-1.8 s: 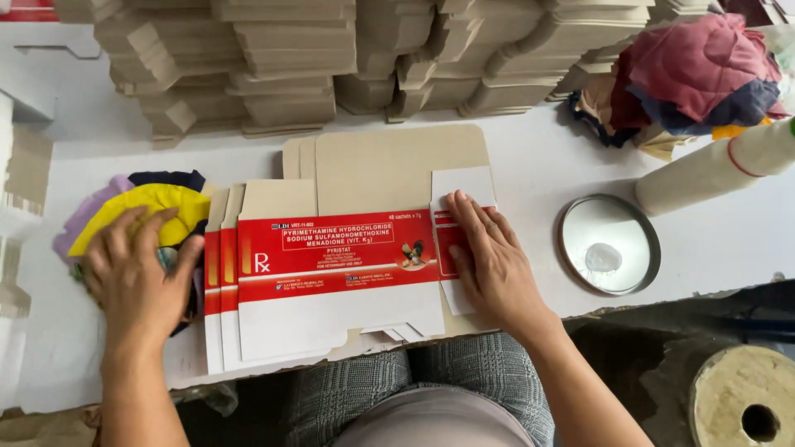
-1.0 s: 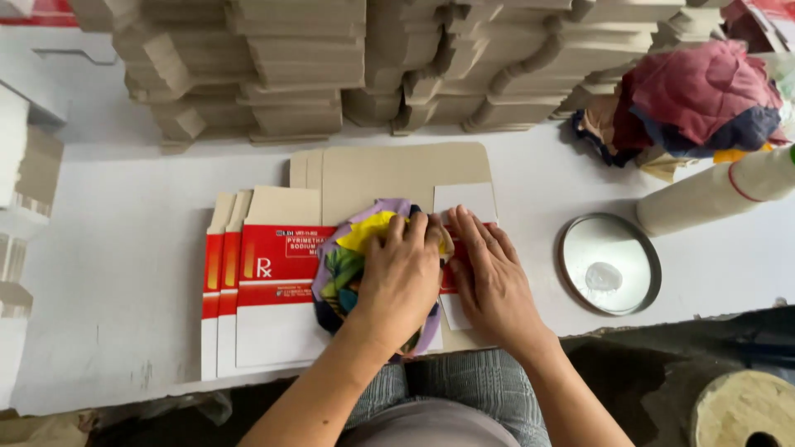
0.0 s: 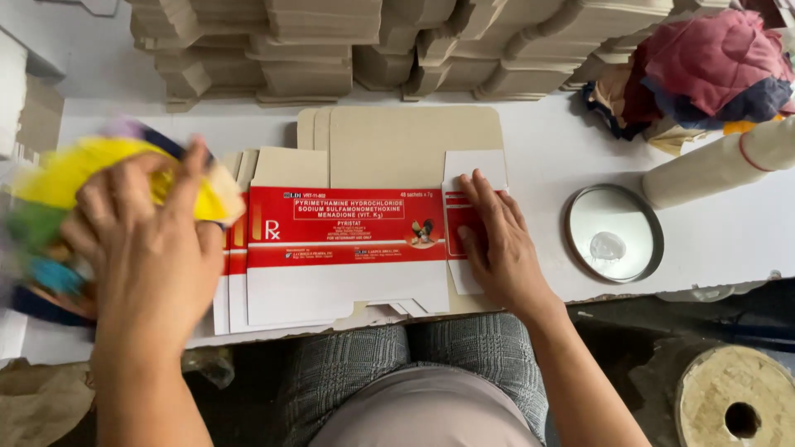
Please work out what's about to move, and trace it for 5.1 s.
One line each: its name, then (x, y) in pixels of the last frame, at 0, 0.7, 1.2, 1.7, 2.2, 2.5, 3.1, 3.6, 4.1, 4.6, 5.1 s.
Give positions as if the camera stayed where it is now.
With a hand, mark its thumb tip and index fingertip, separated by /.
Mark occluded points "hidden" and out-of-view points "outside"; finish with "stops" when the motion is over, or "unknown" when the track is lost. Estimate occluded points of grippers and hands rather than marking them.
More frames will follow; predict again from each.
yellow and floral patchwork rag: (112, 217) (87, 204) stops
stack of folded red and white cartons: (370, 226) (370, 226) (360, 231) (294, 320) (431, 208) (452, 202) (365, 206) (354, 218) stops
left hand: (235, 230)/(230, 174) (458, 284)/(436, 225) (254, 247)/(219, 198) (210, 395)/(215, 384) (251, 318)/(204, 226) (271, 308)/(219, 213) (244, 205)/(236, 207) (307, 210)/(296, 186) (326, 217)/(307, 190) (335, 222)/(307, 179) (442, 261)/(424, 221)
right hand: (465, 229)/(478, 173) (468, 231)/(480, 174) (471, 218)/(506, 155) (399, 264)/(422, 179) (515, 248)/(518, 235) (508, 250)/(510, 237) (470, 189)/(554, 123) (435, 204)/(461, 138) (408, 257)/(463, 139) (422, 244)/(439, 159) (446, 214)/(442, 152)

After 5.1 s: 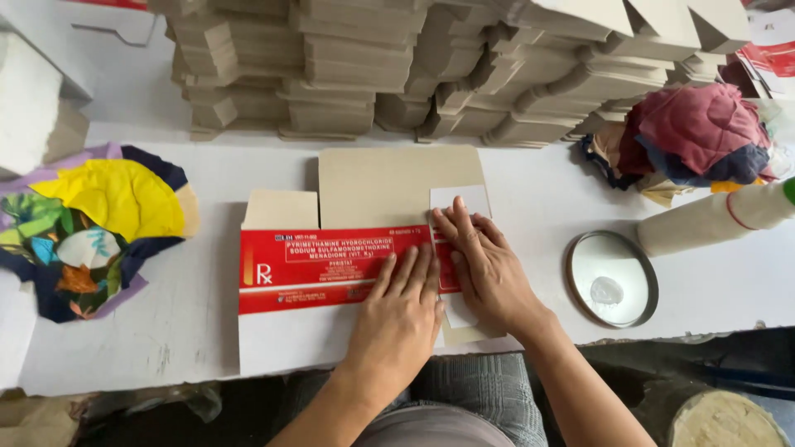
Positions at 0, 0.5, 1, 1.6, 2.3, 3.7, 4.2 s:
red and white medicine carton: (584, 12) (546, 13) (375, 259) (391, 258) (390, 258) (377, 266) (384, 264)
left hand: (450, 300)/(433, 261) (450, 294)/(428, 229) (369, 247)/(346, 199) (334, 250)/(318, 227) (389, 242)/(389, 228) (426, 252)/(415, 231) (428, 250)/(415, 228)
right hand: (456, 256)/(457, 200) (537, 32)/outside (454, 300)/(453, 244) (427, 308)/(461, 223) (425, 325)/(469, 223) (584, 323)/(600, 296) (486, 292)/(478, 249)

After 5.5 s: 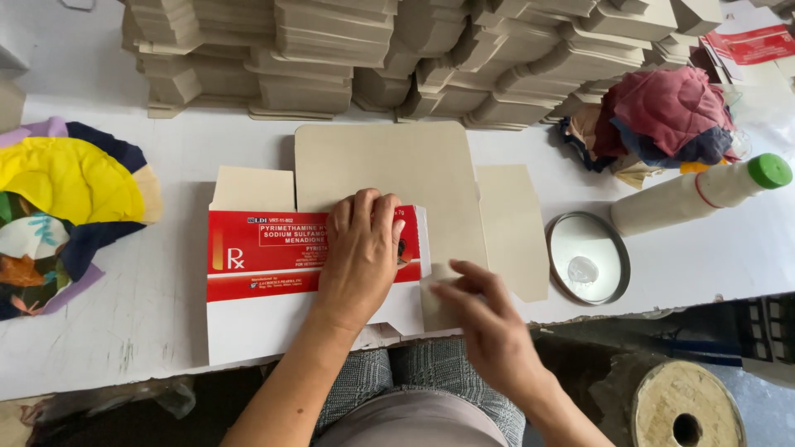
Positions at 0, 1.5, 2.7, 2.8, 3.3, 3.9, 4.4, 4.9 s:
red and white medicine carton: (358, 238) (353, 238) (354, 237) (214, 268) stops
red and white medicine carton: hidden hidden hidden hidden hidden outside (362, 233) (367, 237)
left hand: (403, 223)/(393, 203) (413, 234)/(392, 205) (354, 247)/(336, 192) (400, 252)/(382, 198) (430, 279)/(414, 246) (431, 281)/(409, 204) (363, 222)/(345, 180) (275, 211)/(272, 185)
right hand: (466, 310)/(437, 281) (402, 304)/(448, 192) (407, 297)/(443, 198) (423, 271)/(440, 200) (442, 249)/(437, 196) outside (443, 275)/(458, 204) (413, 277)/(447, 195)

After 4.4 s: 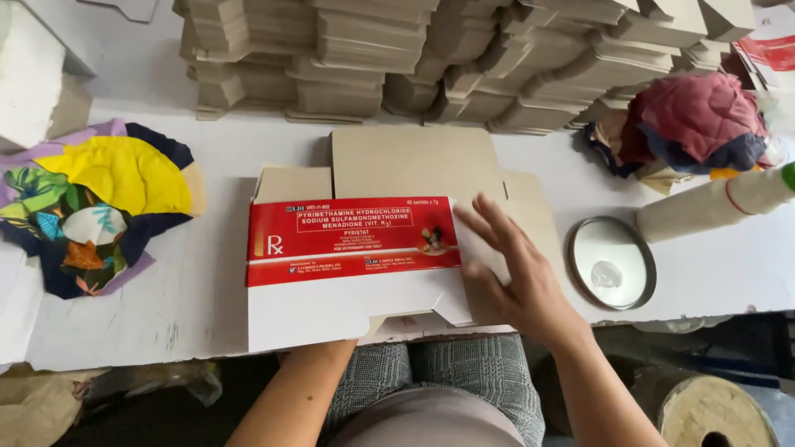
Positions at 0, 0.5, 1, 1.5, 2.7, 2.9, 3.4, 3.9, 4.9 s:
left hand: (386, 222)/(369, 182) (303, 210)/(301, 184) (351, 241)/(333, 211) (432, 228)/(421, 196) (431, 230)/(419, 201) (432, 230)/(418, 201) (434, 229)/(419, 204) (432, 227)/(421, 203) (437, 234)/(422, 208)
right hand: (463, 275)/(479, 205) (433, 278)/(468, 197) (431, 304)/(472, 198) (459, 294)/(511, 217) (463, 249)/(451, 211) (458, 245)/(449, 207) (461, 311)/(457, 273) (489, 304)/(490, 269) (449, 273)/(480, 202)

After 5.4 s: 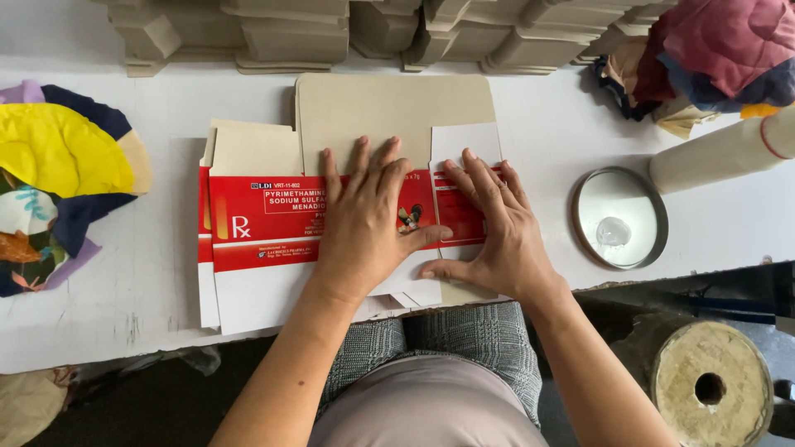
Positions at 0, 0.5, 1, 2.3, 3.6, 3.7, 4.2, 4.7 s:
yellow and floral patchwork rag: (50, 186) (50, 186) outside (68, 200) stops
red and white medicine carton: (358, 204) (199, 243) stops
left hand: (449, 236)/(401, 161) (447, 247)/(418, 157) (104, 171)/(69, 143) (336, 200)/(343, 177) (380, 228)/(354, 171) (341, 212)/(317, 163) (284, 177)/(277, 152) (327, 207)/(298, 167)
right hand: (421, 281)/(460, 160) (443, 224)/(452, 157) (441, 221)/(455, 151) (466, 215)/(463, 157) (459, 270)/(463, 196) (443, 229)/(459, 155) (412, 252)/(459, 147) (414, 278)/(461, 152)

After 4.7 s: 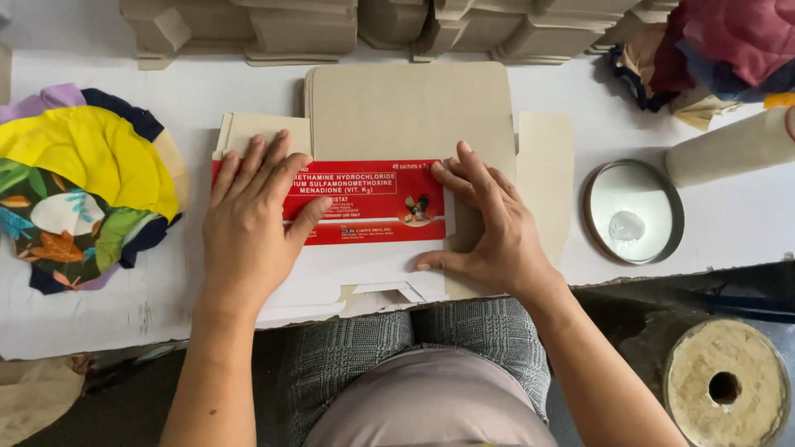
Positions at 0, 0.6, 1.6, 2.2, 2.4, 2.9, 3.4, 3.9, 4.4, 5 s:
left hand: (329, 200)/(302, 159) (417, 173)/(406, 142) (427, 175)/(410, 161) (421, 174)/(408, 154) (423, 173)/(408, 153) (423, 173)/(408, 160) (424, 173)/(409, 159) (418, 174)/(408, 160) (416, 178)/(414, 166) (442, 201)/(416, 161)
right hand: (416, 274)/(466, 145) (451, 262)/(505, 168) (545, 242)/(565, 189) (435, 215)/(437, 158) (433, 231)/(438, 172) (436, 294)/(444, 237) (436, 295)/(450, 231) (539, 239)/(585, 176) (460, 217)/(472, 156) (424, 270)/(479, 149)

